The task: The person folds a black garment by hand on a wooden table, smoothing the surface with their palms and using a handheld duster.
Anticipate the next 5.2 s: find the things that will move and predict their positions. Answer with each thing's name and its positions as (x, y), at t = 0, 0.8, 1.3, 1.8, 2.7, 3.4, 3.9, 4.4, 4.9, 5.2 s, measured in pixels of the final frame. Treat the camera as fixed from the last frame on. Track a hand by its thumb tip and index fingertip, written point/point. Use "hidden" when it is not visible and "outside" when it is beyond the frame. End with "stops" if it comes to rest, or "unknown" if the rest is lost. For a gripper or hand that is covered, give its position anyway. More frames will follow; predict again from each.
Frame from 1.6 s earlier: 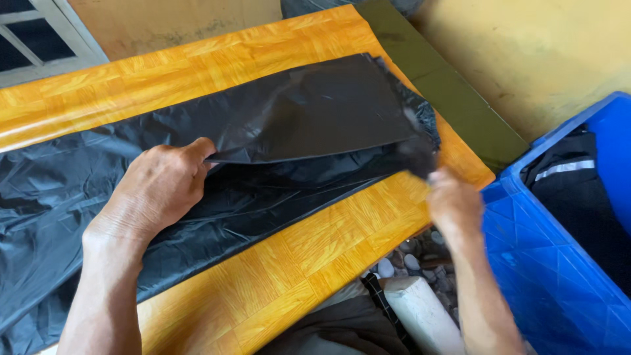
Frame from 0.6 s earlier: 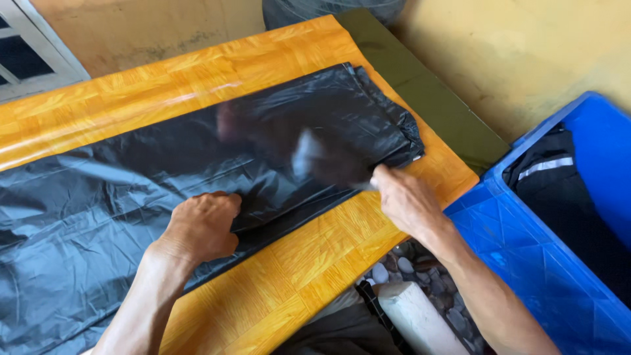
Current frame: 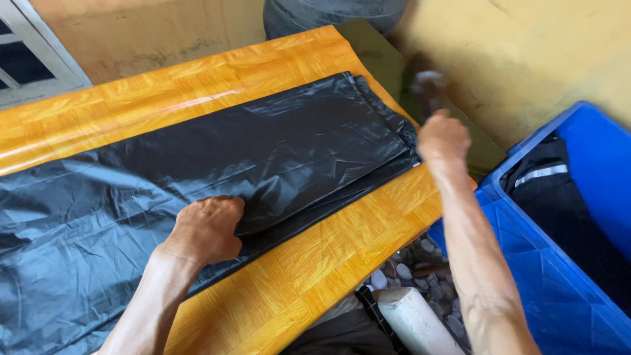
black folded garment: (182, 192) (183, 194) (163, 205) (198, 195) (184, 199) (202, 193) (199, 191) (179, 202) (174, 213) (169, 207)
feather duster with blue handle: (429, 89) (331, 73) (413, 148) (429, 137) (429, 201) (355, 201) (470, 127) (347, 205) (226, 269) (204, 282)
left hand: (227, 237)/(235, 220) (227, 238)/(237, 220) (209, 224)/(228, 215) (246, 240)/(245, 227) (233, 206)/(233, 201) (222, 202)/(224, 198) (227, 203)/(236, 190) (220, 199)/(234, 197) (237, 192)/(243, 194) (252, 186)/(249, 189)
right hand: (431, 125)/(433, 126) (366, 113)/(362, 113) (452, 205)/(441, 212) (475, 219)/(467, 186) (475, 265)/(478, 280) (385, 220)/(385, 225) (477, 173)/(478, 183) (398, 250)/(401, 248) (275, 273)/(286, 276) (218, 277)/(226, 286)

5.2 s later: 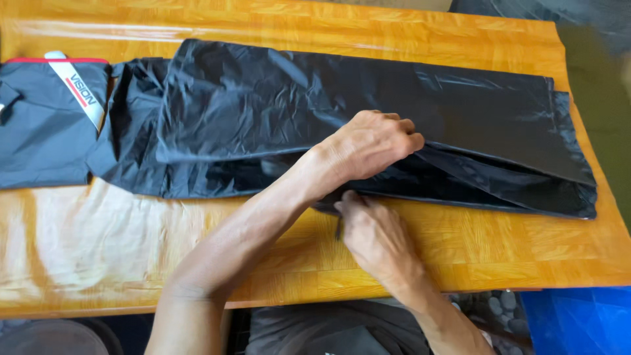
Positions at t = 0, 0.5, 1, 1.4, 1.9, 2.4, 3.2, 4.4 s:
black folded garment: (330, 128) (338, 128) (328, 124) (334, 131) (361, 128) (348, 128) stops
feather duster with blue handle: (327, 205) (233, 174) (190, 194) (396, 192) (504, 215) (571, 156) (444, 158) (625, 137)
left hand: (409, 146)/(405, 147) (404, 143)/(408, 149) (394, 144)/(402, 150) (382, 143)/(387, 152) (376, 147)/(378, 163) (364, 158)/(378, 166) (370, 181)/(379, 172) (399, 178)/(400, 124)
right hand: (341, 208)/(341, 219) (308, 211)/(316, 222) (297, 214)/(303, 221) (437, 243)/(437, 250) (521, 225)/(508, 225) (570, 259)/(561, 254) (475, 249)/(472, 235) (623, 208)/(625, 200)

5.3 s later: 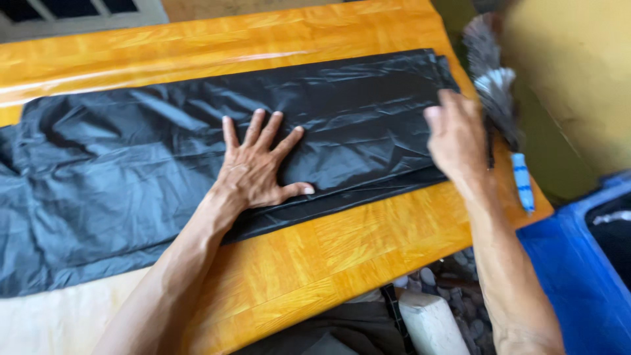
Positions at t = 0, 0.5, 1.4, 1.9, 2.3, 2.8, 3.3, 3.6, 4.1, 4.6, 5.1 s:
black folded garment: (217, 163) (245, 153) (261, 155) (250, 160) (248, 156) (284, 180) (264, 173) (255, 173) stops
left hand: (313, 192)/(301, 131) (310, 191)/(276, 117) (163, 132)/(95, 103) (155, 130)/(94, 102) (150, 132)/(98, 107) (177, 151)/(132, 129) (108, 158)/(72, 134) (45, 142)/(36, 117) (61, 117)/(52, 116) (101, 139)/(55, 108) (59, 141)/(35, 118)
right hand: (432, 111)/(443, 90) (260, 118)/(258, 92) (229, 127)/(244, 98) (202, 126)/(209, 89) (188, 114)/(193, 83) (199, 135)/(204, 101) (95, 150)/(95, 117) (100, 155)/(97, 111) (102, 161)/(84, 119) (102, 162)/(90, 111) (99, 162)/(89, 111)

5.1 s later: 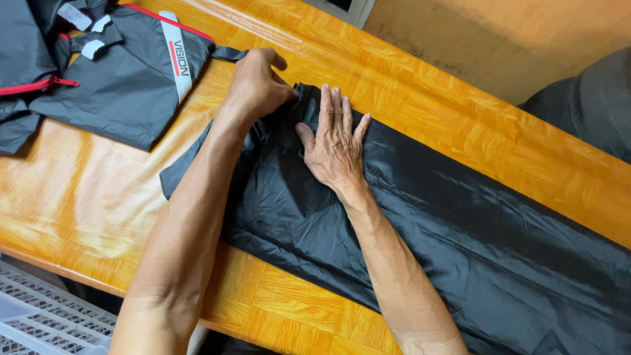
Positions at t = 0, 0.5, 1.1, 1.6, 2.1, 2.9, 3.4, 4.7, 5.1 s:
left hand: (289, 94)/(285, 68) (285, 93)/(292, 84) (292, 89)/(289, 78) (278, 90)/(305, 92) (281, 87)/(283, 68) (236, 199)/(245, 182) (243, 212)/(244, 183) (236, 201)/(231, 216) (243, 205)/(233, 198)
right hand: (299, 127)/(326, 89) (299, 129)/(316, 92) (298, 133)/(310, 98) (296, 132)/(306, 100) (273, 149)/(304, 97) (273, 146)/(302, 96) stops

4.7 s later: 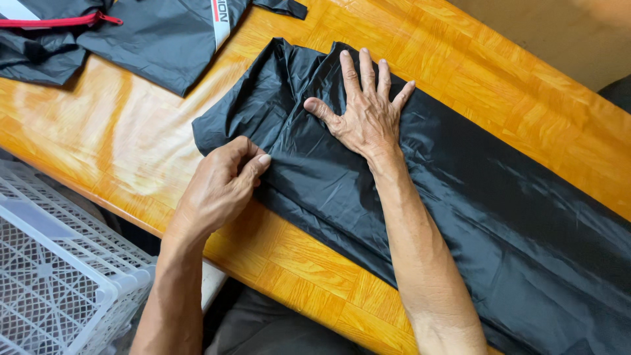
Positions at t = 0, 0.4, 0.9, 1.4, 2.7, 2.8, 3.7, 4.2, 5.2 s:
black folded garment: (434, 207) (434, 206) (436, 207) (435, 207) (445, 210) (444, 209) (436, 203) (429, 198) (424, 198)
left hand: (264, 157)/(257, 171) (271, 162)/(261, 153) (269, 158)/(256, 151) (258, 172)/(260, 164) (285, 179)/(273, 160) (285, 180)/(275, 157) (272, 100)/(264, 87) (276, 50)/(304, 46) (292, 40)/(291, 37)
right hand: (308, 102)/(344, 52) (309, 102)/(345, 51) (309, 102)/(345, 52) (325, 90)/(344, 52) (345, 73)/(353, 48) (342, 76)/(351, 50) (333, 71)/(350, 48) (331, 73)/(350, 47) (327, 74)/(351, 47)

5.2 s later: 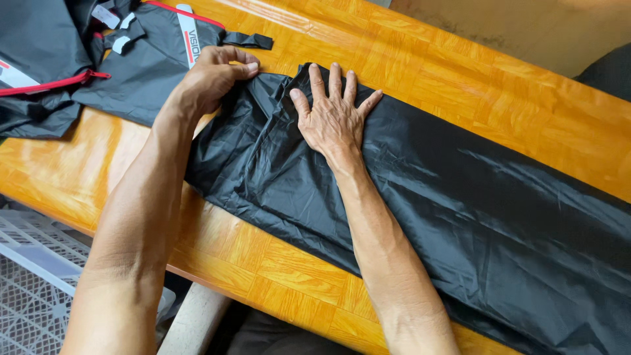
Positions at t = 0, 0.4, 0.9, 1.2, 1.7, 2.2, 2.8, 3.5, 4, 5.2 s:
black folded garment: (404, 195) (407, 193) (409, 194) (410, 192) (410, 193) (405, 194) (414, 207) (407, 205) stops
left hand: (259, 67)/(257, 64) (278, 78)/(272, 73) (286, 68)/(299, 61) (305, 61)/(308, 60) (317, 62)/(315, 49) (297, 123)/(289, 91) (263, 123)/(233, 88) (182, 148)/(180, 133) (179, 155)/(193, 134) (216, 153)/(212, 114)
right hand: (292, 92)/(313, 65) (282, 99)/(311, 64) (284, 101)/(310, 67) (282, 100)/(310, 66) (281, 100)/(319, 62) (291, 110)/(316, 64) (281, 97)/(316, 66) stops

